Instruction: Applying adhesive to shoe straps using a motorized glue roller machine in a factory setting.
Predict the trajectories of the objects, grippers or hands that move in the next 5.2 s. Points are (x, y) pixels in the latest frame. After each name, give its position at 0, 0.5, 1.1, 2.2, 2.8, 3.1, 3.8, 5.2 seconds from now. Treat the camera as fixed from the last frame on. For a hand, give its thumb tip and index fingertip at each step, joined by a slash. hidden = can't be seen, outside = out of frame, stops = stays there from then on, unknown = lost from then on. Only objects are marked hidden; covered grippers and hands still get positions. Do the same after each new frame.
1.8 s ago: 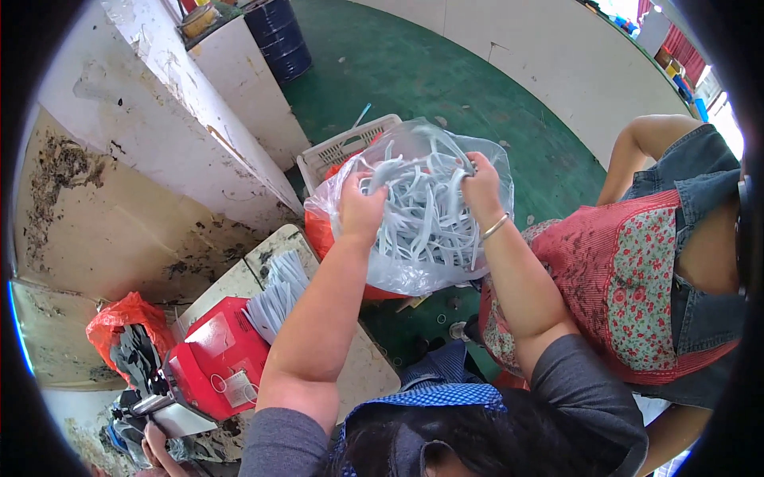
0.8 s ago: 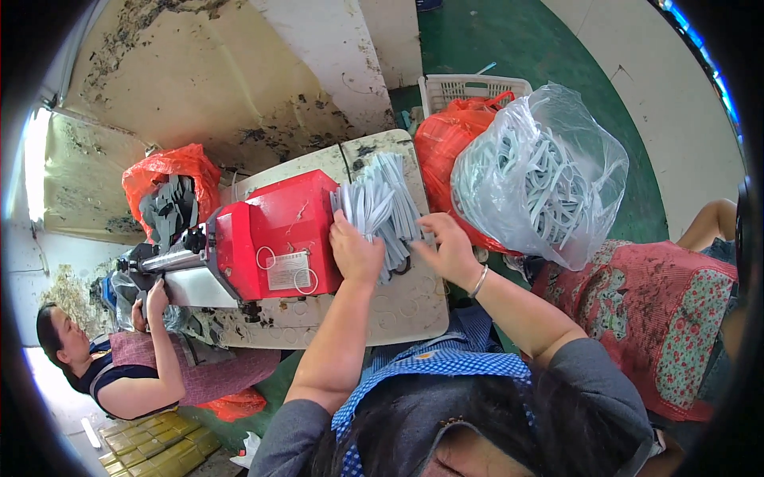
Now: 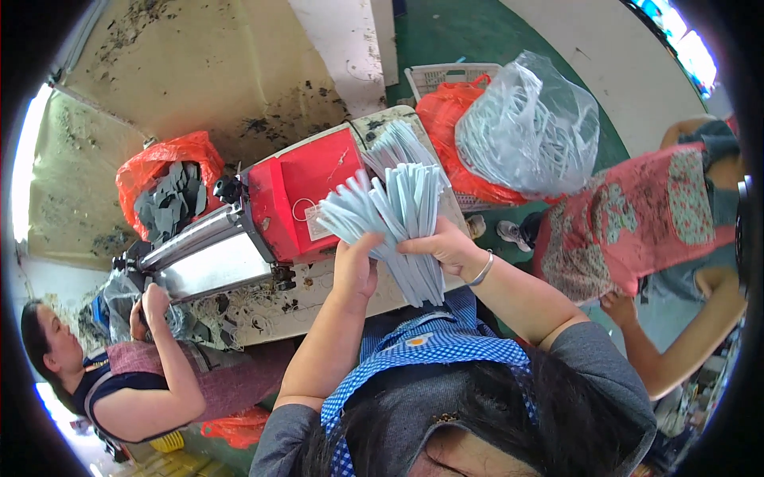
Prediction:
tied bundle of pale blue straps: (403, 229) (435, 280) (425, 262) stops
handful of pale blue straps: (355, 215) (315, 243) (307, 324) (229, 250) (198, 245) (225, 275) (225, 240) (547, 117)
left hand: (383, 236)/(380, 214) (294, 239)/(294, 221) (310, 320)/(324, 299) (213, 249)/(227, 249) (201, 251)/(222, 242) (215, 246)/(224, 246) (205, 268)/(236, 267) (559, 99)/(574, 99)
right hand: (403, 247)/(397, 221) (421, 279)/(422, 267) (382, 260)/(381, 216) (205, 216)/(221, 214) (208, 301)/(207, 289) (179, 222)/(194, 218) (200, 224)/(215, 216) (565, 107)/(567, 111)

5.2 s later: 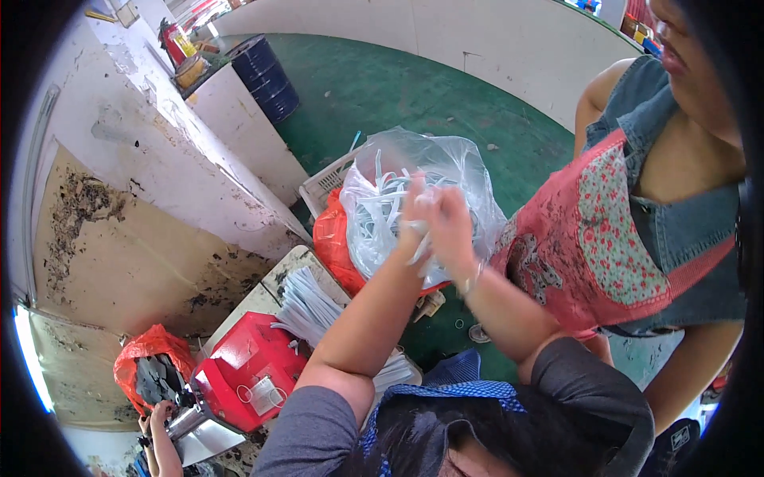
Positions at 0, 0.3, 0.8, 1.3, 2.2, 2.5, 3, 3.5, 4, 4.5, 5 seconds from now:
tied bundle of pale blue straps: (394, 373) (394, 373) (394, 373) (394, 373) (346, 408) (343, 417) (352, 411) (375, 366) stops
handful of pale blue straps: (421, 221) (438, 188) (418, 176) hidden hidden hidden hidden hidden hidden hidden hidden
handful of pale blue straps: hidden hidden hidden hidden hidden (305, 409) (269, 427) (269, 461) (236, 448) (224, 411) (187, 410)
clear plastic bag of loose straps: (420, 205) (420, 205) (420, 205) (428, 221) (436, 210) stops
left hand: (427, 191)/(445, 181) (431, 175)/(425, 172) (408, 216)/(407, 189) (403, 243)/(408, 227) (335, 426)/(343, 410) (323, 418)/(327, 403) (240, 423)/(244, 420) (265, 455)/(269, 441) (221, 436)/(230, 431) (198, 405)/(211, 402) (188, 426)/(201, 410)
right hand: (440, 194)/(446, 195) (452, 163)/(451, 165) (449, 176)/(452, 160) (441, 188)/(434, 166) (352, 415)/(351, 402) (340, 428)/(336, 413) (342, 418)/(338, 411) (317, 407)/(309, 384) (196, 417)/(198, 406) (191, 384)/(204, 376) (196, 424)/(194, 416)

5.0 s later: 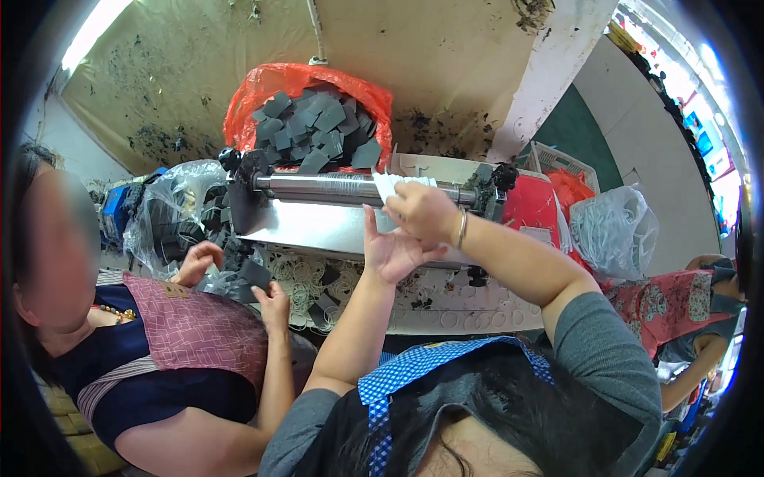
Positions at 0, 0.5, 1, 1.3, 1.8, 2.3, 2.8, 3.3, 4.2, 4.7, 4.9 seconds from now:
handful of pale blue straps: (400, 191) (407, 261) (412, 221) (392, 207) (467, 226) (617, 253) (652, 243) (646, 225) (624, 214) (630, 219) hidden
left hand: (367, 208)/(425, 205) (409, 233)/(425, 239) (401, 198)/(427, 207) (387, 221)/(419, 232) (439, 203)/(477, 212) (612, 226)/(626, 243) (651, 223)/(658, 234) (651, 221)/(649, 225) (629, 223)/(623, 212) (626, 208)/(620, 204) (637, 201)/(634, 197)
right hand: (392, 214)/(398, 204) (427, 273)/(421, 243) (372, 171)/(378, 178) (370, 173)/(377, 180) (448, 213)/(456, 200) (618, 261)/(628, 256) (654, 249)/(659, 246) (653, 219)/(646, 221) (622, 230)/(627, 221) (641, 235)/(641, 227) (638, 231)/(644, 210)

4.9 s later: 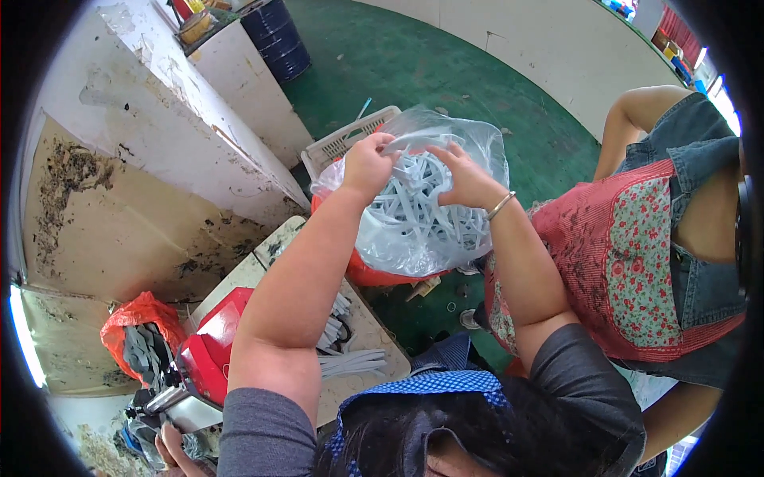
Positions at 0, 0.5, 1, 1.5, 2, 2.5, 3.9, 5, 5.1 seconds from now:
tied bundle of pale blue straps: (352, 363) (352, 363) (352, 363) (338, 358) (339, 375) (300, 412) (222, 430) (184, 408) (188, 418)
clear plastic bag of loose straps: (424, 197) (431, 196) (440, 188) (419, 208) stops
left hand: (400, 152)/(397, 148) (407, 121)/(399, 110) (352, 233)/(338, 208) (346, 406)/(351, 408) (326, 401)/(346, 380) (290, 391)/(302, 389) (203, 409)/(210, 410) (176, 409)/(190, 394) (188, 409)/(199, 402)
right hand: (444, 188)/(432, 147) (426, 197)/(416, 181) (454, 180)/(455, 144) (361, 367)/(345, 348) (345, 380)/(340, 365) (320, 417)/(306, 410) (176, 393)/(180, 381) (202, 438)/(196, 430) (209, 456)/(195, 445)

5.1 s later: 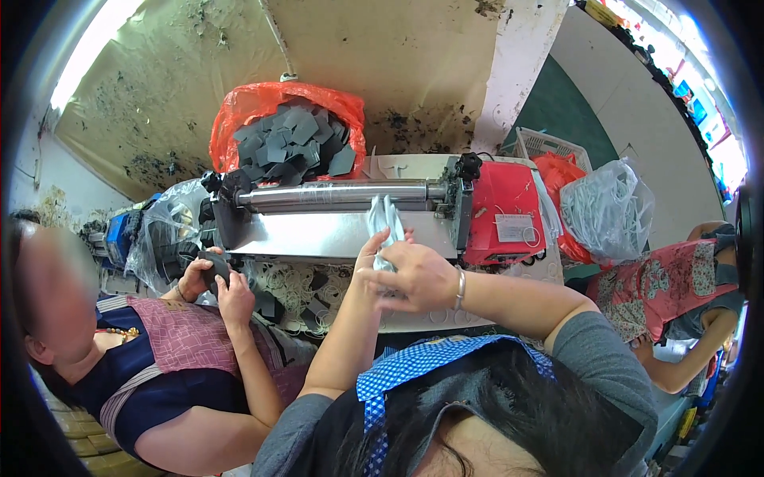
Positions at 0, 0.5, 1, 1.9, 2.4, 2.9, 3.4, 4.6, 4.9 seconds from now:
tied bundle of pale blue straps: (386, 233) (379, 228) (379, 217) (524, 94) (615, 323) (609, 337) (592, 360) (642, 215) (650, 209)
left hand: (378, 225)/(408, 225) (373, 199)/(396, 208) (376, 212)/(402, 222) (360, 185)/(376, 177) (375, 176)/(379, 172) (381, 165)/(385, 162) (364, 188)/(361, 182) (630, 200)/(644, 213) (647, 198)/(650, 208)
right hand: (388, 297)/(378, 271) (356, 177)/(362, 180) (349, 178)/(355, 182) (539, 51)/(532, 57) (653, 303)/(647, 298) (643, 324)/(635, 324) (627, 348)/(618, 350) (641, 227)/(646, 222) (647, 211)/(651, 207)

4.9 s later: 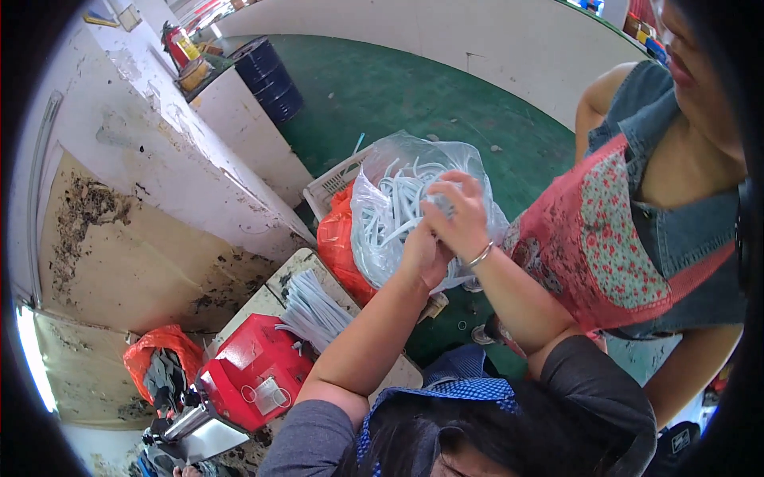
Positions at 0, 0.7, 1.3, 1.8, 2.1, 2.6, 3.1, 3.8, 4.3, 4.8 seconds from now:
tied bundle of pale blue straps: (437, 209) (439, 192) (396, 193) (432, 195) (413, 198) hidden hidden hidden hidden hidden
tied bundle of pale blue straps: (320, 304) (320, 304) (320, 304) (320, 304) (320, 304) (320, 304) (320, 304) (320, 304) (326, 290) (317, 389)
clear plastic bag of loose straps: (420, 205) (420, 205) (420, 205) (420, 205) (420, 205) (413, 215) (415, 222) stops
left hand: (412, 206)/(444, 198) (420, 187)/(440, 181) (387, 192)/(409, 180) (426, 186)/(425, 180) (408, 206)/(393, 200) (368, 197)/(363, 194) (394, 240)/(399, 222) (413, 316)/(419, 293) (349, 391)/(345, 385) (308, 389)/(314, 372)
right hand: (431, 218)/(435, 206) (431, 168)/(440, 173) (388, 204)/(399, 195) (441, 148)/(440, 150) (437, 198)/(442, 184) (443, 181)/(443, 154) (437, 222)/(431, 177) (418, 203)/(421, 181) (332, 299)/(343, 281) (343, 396)/(323, 376)

